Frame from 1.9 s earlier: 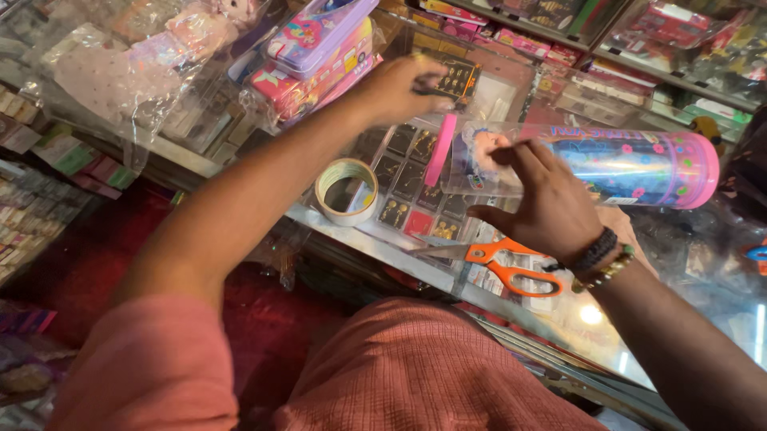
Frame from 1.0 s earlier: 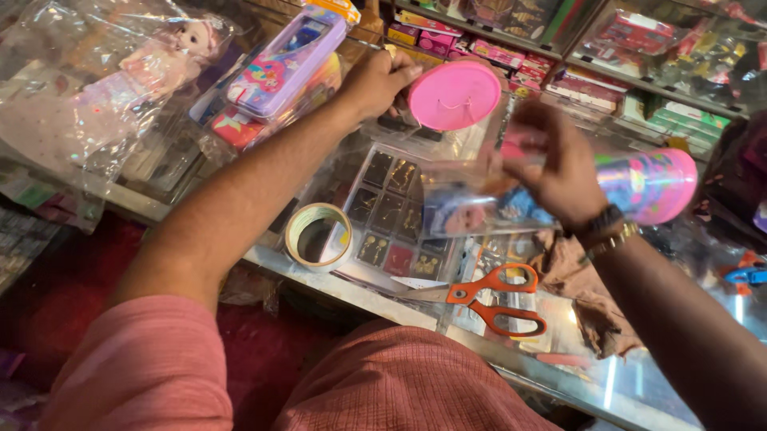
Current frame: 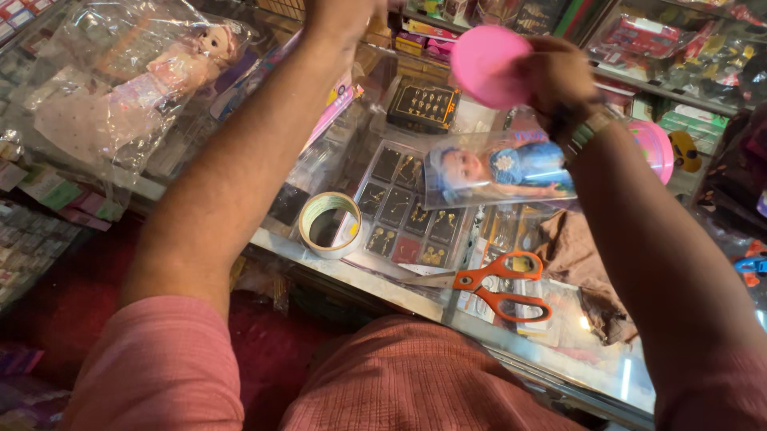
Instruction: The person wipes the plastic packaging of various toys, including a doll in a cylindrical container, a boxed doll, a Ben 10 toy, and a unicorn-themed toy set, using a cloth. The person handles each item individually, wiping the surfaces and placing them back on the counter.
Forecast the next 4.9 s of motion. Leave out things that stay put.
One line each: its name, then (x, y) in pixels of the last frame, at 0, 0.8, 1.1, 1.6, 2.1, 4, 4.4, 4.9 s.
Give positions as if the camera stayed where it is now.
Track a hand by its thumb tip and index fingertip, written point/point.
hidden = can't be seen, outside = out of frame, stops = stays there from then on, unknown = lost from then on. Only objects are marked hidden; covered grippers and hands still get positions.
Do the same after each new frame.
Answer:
clear cylindrical container with blue-dressed doll: (545, 168) (545, 168) (545, 168) (545, 168) (545, 168) (561, 107) (612, 103) (581, 100)
round pink lid: (493, 66) (461, 126) (461, 126) (461, 126) (461, 126) outside hidden outside
crumpled scrap of clear tape: (409, 67) (499, 74) (470, 37) hidden hidden hidden hidden hidden
left hand: outside (486, 63)/outside (458, 42)/(461, 21) (461, 17)/(457, 15) (405, 39)/(402, 26) outside outside outside
right hand: (525, 62)/(517, 50) outside (496, 30)/(469, 38) (467, 65)/(441, 40) (497, 54)/outside (535, 172)/(558, 95) (685, 10)/outside (671, 30)/outside

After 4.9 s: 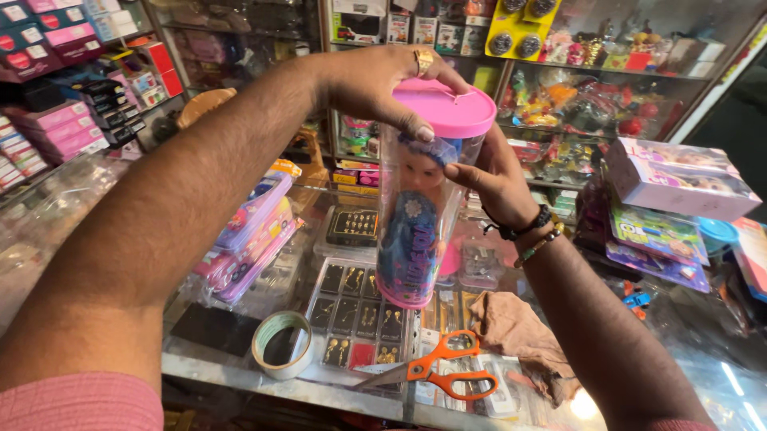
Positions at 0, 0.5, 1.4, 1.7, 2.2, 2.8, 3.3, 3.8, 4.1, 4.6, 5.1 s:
roll of clear tape: (283, 344) (283, 344) (283, 344) (283, 344) (283, 344) (283, 344) (289, 333) (385, 317) (469, 304) (472, 318) (411, 315)
left hand: (424, 147)/(465, 89) (396, 151)/(437, 83) (415, 157)/(431, 101) (426, 158)/(419, 96) (422, 153)/(426, 99) (277, 297)/(263, 245) (250, 376)/(240, 352) (235, 364)/(262, 310) (324, 303)/(326, 286) (415, 235)/(399, 226) (436, 217)/(413, 205)
right hand: (451, 170)/(461, 102) (454, 148)/(466, 87) (466, 157)/(460, 88) (456, 155)/(458, 91) (465, 151)/(472, 85) (323, 383)/(295, 343) (305, 359)/(297, 342) (394, 338)/(382, 273) (469, 271)/(461, 266) (471, 310)/(475, 285) (455, 333)/(438, 303)

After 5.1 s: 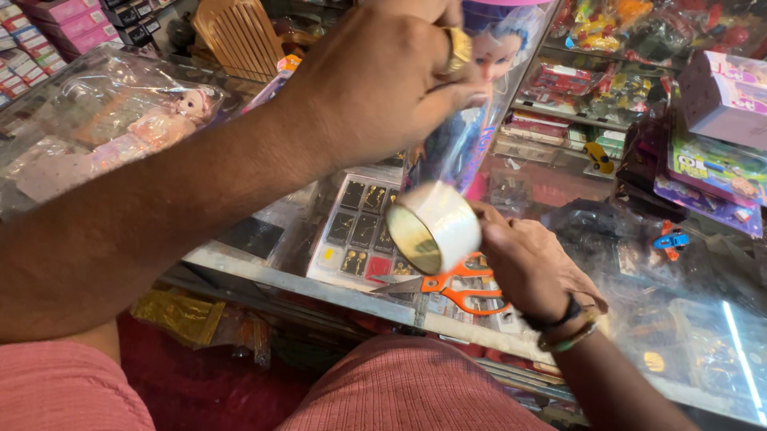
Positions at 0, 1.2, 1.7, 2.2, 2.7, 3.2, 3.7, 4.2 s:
clear cylindrical container with blue-dressed doll: (467, 126) (467, 126) (467, 126) (467, 126) (458, 115) (454, 114) (450, 123) (454, 121)
round pink lid: (503, 1) (503, 1) (503, 1) (503, 1) outside outside outside outside
roll of clear tape: (433, 227) outside outside outside outside outside outside outside
left hand: (486, 97)/(460, 84) outside outside outside outside outside (500, 29)/outside (501, 23)/outside
right hand: (476, 246)/(461, 218) (701, 4)/outside outside outside outside (651, 20)/outside (634, 23)/outside (631, 12)/outside

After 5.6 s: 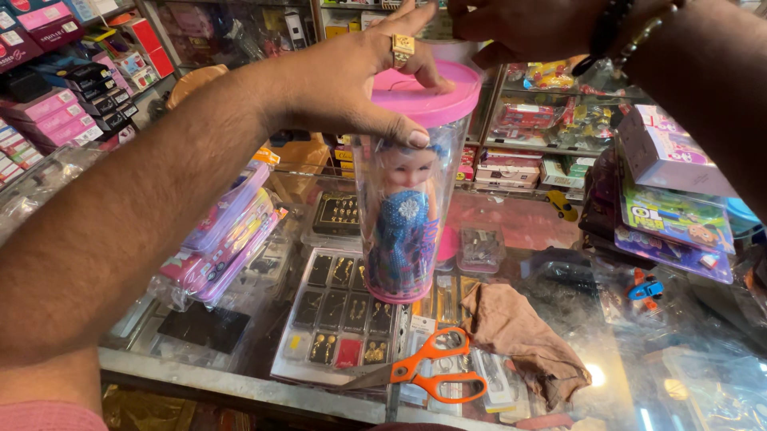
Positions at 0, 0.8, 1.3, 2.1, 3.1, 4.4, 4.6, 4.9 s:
clear cylindrical container with blue-dressed doll: (405, 210) (404, 210) (405, 208) (402, 205) (395, 208) (397, 213) (397, 214) (391, 216)
round pink lid: (422, 91) (421, 89) (417, 89) (411, 86) (403, 88) (409, 87) (412, 84) (400, 88)
roll of clear tape: (453, 48) (439, 28) (427, 33) (379, 39) (322, 46) (269, 102) (246, 143) (272, 283)
left hand: (411, 147)/(434, 94) (412, 149)/(436, 84) (402, 65)/(423, 33) (346, 48)/(371, 35) (288, 50)/(316, 31) (199, 112)/(222, 89) (181, 157)/(206, 131) (234, 276)/(268, 263)
right hand: (479, 72)/(463, 37) (440, 160)/(446, 64) (407, 136)/(453, 83) (404, 127)/(446, 78) (400, 133)/(430, 75) (406, 134)/(434, 71) (403, 132)/(437, 73) (395, 134)/(431, 82)

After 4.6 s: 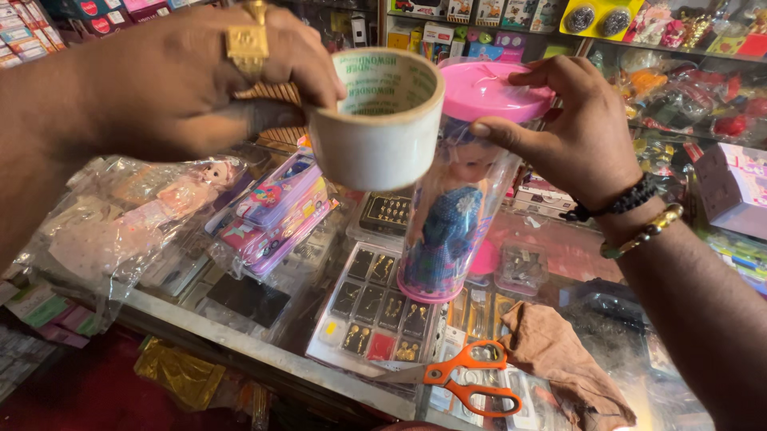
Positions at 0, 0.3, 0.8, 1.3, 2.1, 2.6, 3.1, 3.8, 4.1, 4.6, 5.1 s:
clear cylindrical container with blue-dressed doll: (453, 213) (447, 215) (445, 212) (445, 212) (438, 205) (442, 204) (440, 206) (440, 206) (439, 215) (447, 219) (446, 199)
round pink lid: (493, 90) (483, 91) (482, 89) (484, 88) (471, 93) (474, 92) (471, 94) (470, 85) (472, 93) (478, 97) (476, 65)
roll of clear tape: (375, 117) (340, 254) (386, 321) stops
left hand: (290, 128)/(318, 108) (297, 247)/(328, 240) (363, 298)/(373, 275) (460, 146)/(452, 53) (461, 146)/(462, 58) (447, 128)/(448, 35) (463, 94)/(436, 47) (476, 77)/(445, 31) (461, 124)/(462, 113) (415, 125)/(439, 83) (445, 104)/(447, 56)
right hand: (477, 134)/(519, 82) (469, 135)/(512, 90) (471, 135)/(510, 88) (476, 130)/(511, 74) (538, 50)/(493, 21) (605, 38)/(521, 18) (509, 84)/(491, 64) (499, 69)/(490, 51) (512, 107)/(492, 86) (541, 109)/(519, 102) (449, 200)/(509, 132)

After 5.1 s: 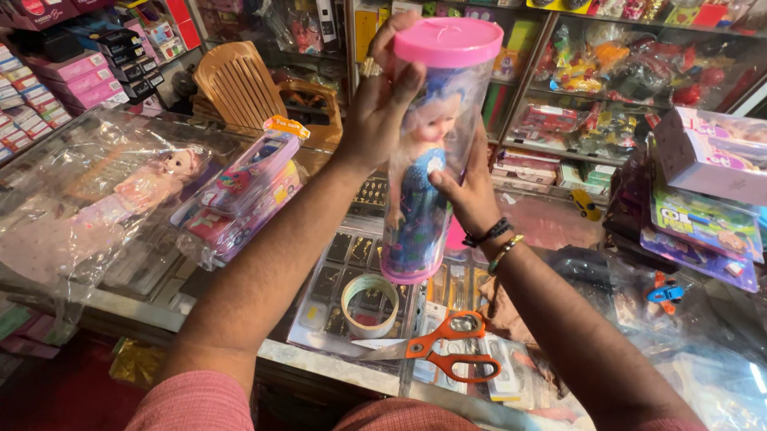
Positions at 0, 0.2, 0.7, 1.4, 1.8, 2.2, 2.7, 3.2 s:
clear cylindrical container with blue-dressed doll: (425, 174) (443, 162) (456, 156) (448, 186) (444, 249) (444, 249) hidden hidden
round pink lid: (448, 40) (445, 27) (458, 28) (367, 151) (344, 248) (344, 248) hidden hidden
roll of clear tape: (369, 304) (369, 304) (369, 304) (369, 304) (369, 304) (297, 313) outside hidden
left hand: (420, 74)/(420, 25) (457, 48)/(440, 29) (444, 65)/(436, 44) (353, 198)/(344, 189) (329, 274)/(329, 267) (277, 320)/(273, 282) outside unknown
right hand: (428, 175)/(483, 105) (409, 189)/(486, 118) (446, 185)/(474, 117) (468, 215)/(473, 171) (412, 313)/(404, 271) (323, 350)/(329, 329) outside outside

